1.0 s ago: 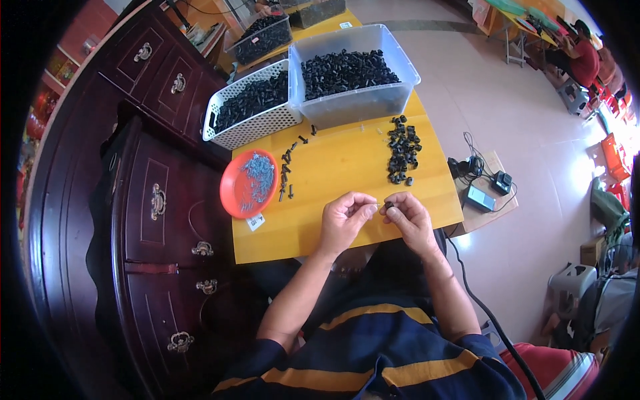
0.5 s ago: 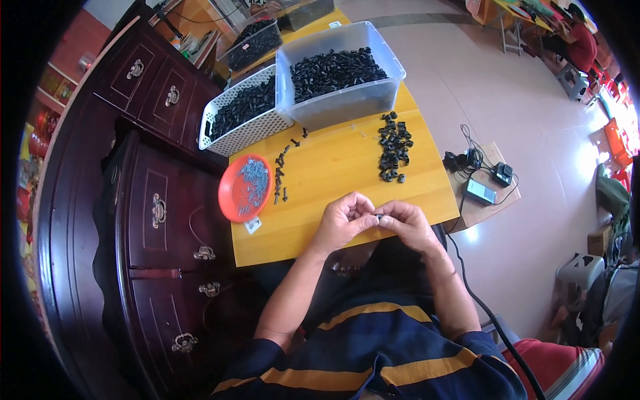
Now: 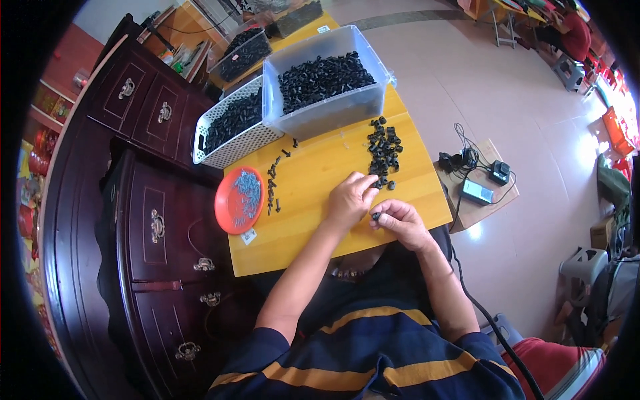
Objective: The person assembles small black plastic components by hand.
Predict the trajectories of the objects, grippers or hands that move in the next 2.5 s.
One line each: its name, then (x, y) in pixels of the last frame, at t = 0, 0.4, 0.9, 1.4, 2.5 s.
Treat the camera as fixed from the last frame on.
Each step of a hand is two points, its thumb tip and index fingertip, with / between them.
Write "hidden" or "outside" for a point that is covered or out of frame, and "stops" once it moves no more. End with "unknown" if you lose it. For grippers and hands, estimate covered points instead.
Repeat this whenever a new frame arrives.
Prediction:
small black plastic component: (376, 216) (376, 214) (374, 212) (371, 218) (362, 210)
small black plastic piece: (375, 184) (367, 196) (354, 213) (365, 218) hidden
left hand: (375, 189)/(376, 179) (353, 193)/(356, 189) (352, 215)/(354, 209) (362, 220)/(361, 215) (363, 221)/(361, 197)

